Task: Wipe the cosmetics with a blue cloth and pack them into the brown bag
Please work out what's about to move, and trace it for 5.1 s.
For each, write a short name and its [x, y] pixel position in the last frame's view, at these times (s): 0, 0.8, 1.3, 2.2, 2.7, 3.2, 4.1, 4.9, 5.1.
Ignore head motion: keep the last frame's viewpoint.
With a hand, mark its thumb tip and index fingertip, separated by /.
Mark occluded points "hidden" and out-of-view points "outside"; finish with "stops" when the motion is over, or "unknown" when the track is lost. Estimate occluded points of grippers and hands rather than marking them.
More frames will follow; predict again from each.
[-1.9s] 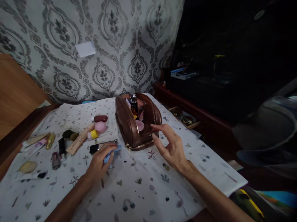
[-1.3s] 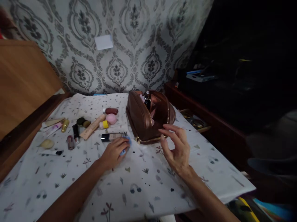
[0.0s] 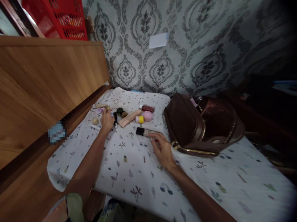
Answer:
reddish-brown bottle with white cap: [147, 109] [147, 109] [147, 109] [149, 109] [149, 108] [150, 107] [132, 133] [139, 143] [140, 142]
gold cosmetic tube: [107, 108] [108, 109] [113, 110] stops
left hand: [113, 115]/[113, 110] [107, 114]/[105, 109] [111, 115]/[113, 113] [143, 110]/[147, 105] [144, 110]/[143, 106] [148, 108]/[146, 103] [141, 140]/[137, 139] [146, 133]/[145, 131] [146, 130]/[145, 130]

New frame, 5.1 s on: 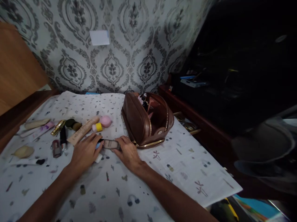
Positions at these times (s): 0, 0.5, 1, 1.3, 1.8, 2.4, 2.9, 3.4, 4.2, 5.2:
blue cloth: [98, 145] [88, 139] [94, 149] [100, 156] [92, 146] [79, 145] [95, 147] [85, 144] [97, 154] hidden
reddish-brown bottle with white cap: [98, 157] [91, 153] [94, 156] [95, 155] [95, 154] [89, 152] [91, 159] [87, 156] [97, 154] [92, 151]
left hand: [102, 140]/[102, 139] [87, 129]/[90, 134] [94, 152]/[99, 144] [97, 152]/[103, 147] [89, 144]/[93, 144] [76, 143]/[82, 139] [90, 147]/[93, 147] [80, 140]/[82, 146] [100, 158]/[101, 147] [84, 142]/[90, 145]
right hand: [112, 148]/[114, 142] [115, 146]/[114, 138] [95, 161]/[98, 154] [101, 158]/[100, 153] [98, 159]/[99, 156] [99, 157]/[96, 152] [97, 161]/[92, 159] [97, 161]/[90, 154] [95, 156]/[101, 155] [96, 154]/[99, 149]

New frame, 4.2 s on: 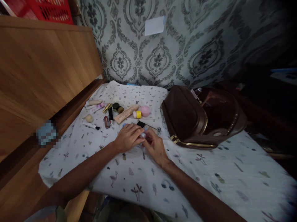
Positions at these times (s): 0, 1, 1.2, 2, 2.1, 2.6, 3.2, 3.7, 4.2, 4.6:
blue cloth: [141, 136] hidden hidden [137, 132] hidden hidden hidden hidden hidden [121, 127]
reddish-brown bottle with white cap: [141, 135] [136, 132] [135, 133] [139, 136] [139, 136] [134, 136] stops
left hand: [144, 139]/[143, 131] [130, 123]/[132, 127] [130, 122]/[130, 128] [139, 134]/[135, 132] [138, 132]/[135, 132] [133, 126]/[129, 132] [135, 128]/[132, 132] [136, 130]/[131, 135] [132, 126]/[126, 134] [142, 136]/[139, 131]
right hand: [139, 136]/[142, 137] [140, 135]/[141, 132] [139, 136]/[140, 132] [137, 139]/[139, 134] stops

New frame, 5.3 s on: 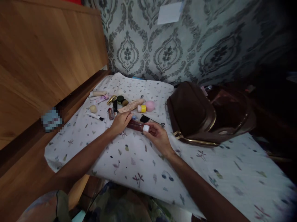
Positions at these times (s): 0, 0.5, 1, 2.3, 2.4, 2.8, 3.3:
blue cloth: [133, 116] [147, 125] [148, 128] [206, 114] stops
reddish-brown bottle with white cap: [138, 126] [154, 127] [186, 130] [243, 112] [241, 112] [239, 111] [236, 110]
left hand: [132, 114]/[133, 118] [147, 127]/[150, 122] [160, 117]/[156, 121] [213, 114]/[217, 110] [212, 114]/[217, 109] stops
right hand: [142, 131]/[145, 126] [149, 128]/[151, 128] [175, 125]/[177, 128] [231, 112]/[237, 113] [229, 112]/[237, 112] [229, 109]/[236, 110] [223, 112]/[227, 110]

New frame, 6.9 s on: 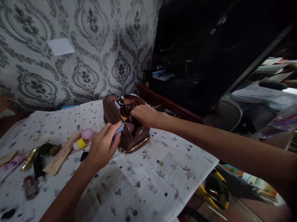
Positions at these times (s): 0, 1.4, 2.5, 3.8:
blue cloth: [118, 131] [87, 135] [79, 162] [87, 171]
foundation bottle with black cap: [84, 157] [84, 157] [92, 163] [97, 158]
left hand: [119, 132]/[122, 123] [92, 132]/[92, 127] [81, 153]/[84, 150] [86, 149]/[88, 149]
right hand: [136, 117]/[132, 119] [137, 146]/[135, 149] [98, 165]/[97, 157] [96, 167]/[97, 158]

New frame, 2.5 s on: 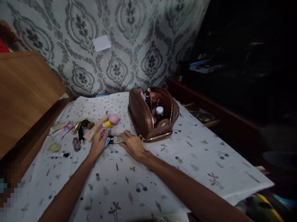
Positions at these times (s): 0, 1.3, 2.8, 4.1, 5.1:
blue cloth: [107, 137] [113, 143] hidden [107, 136] [106, 140]
foundation bottle with black cap: [116, 139] [121, 136] [118, 139] [114, 145] [120, 134]
left hand: [109, 130]/[110, 130] [114, 127]/[115, 128] unknown
right hand: [120, 143]/[120, 137] [118, 144]/[120, 138] [117, 147]/[119, 143] [117, 142]/[114, 141] [118, 140]/[122, 135]

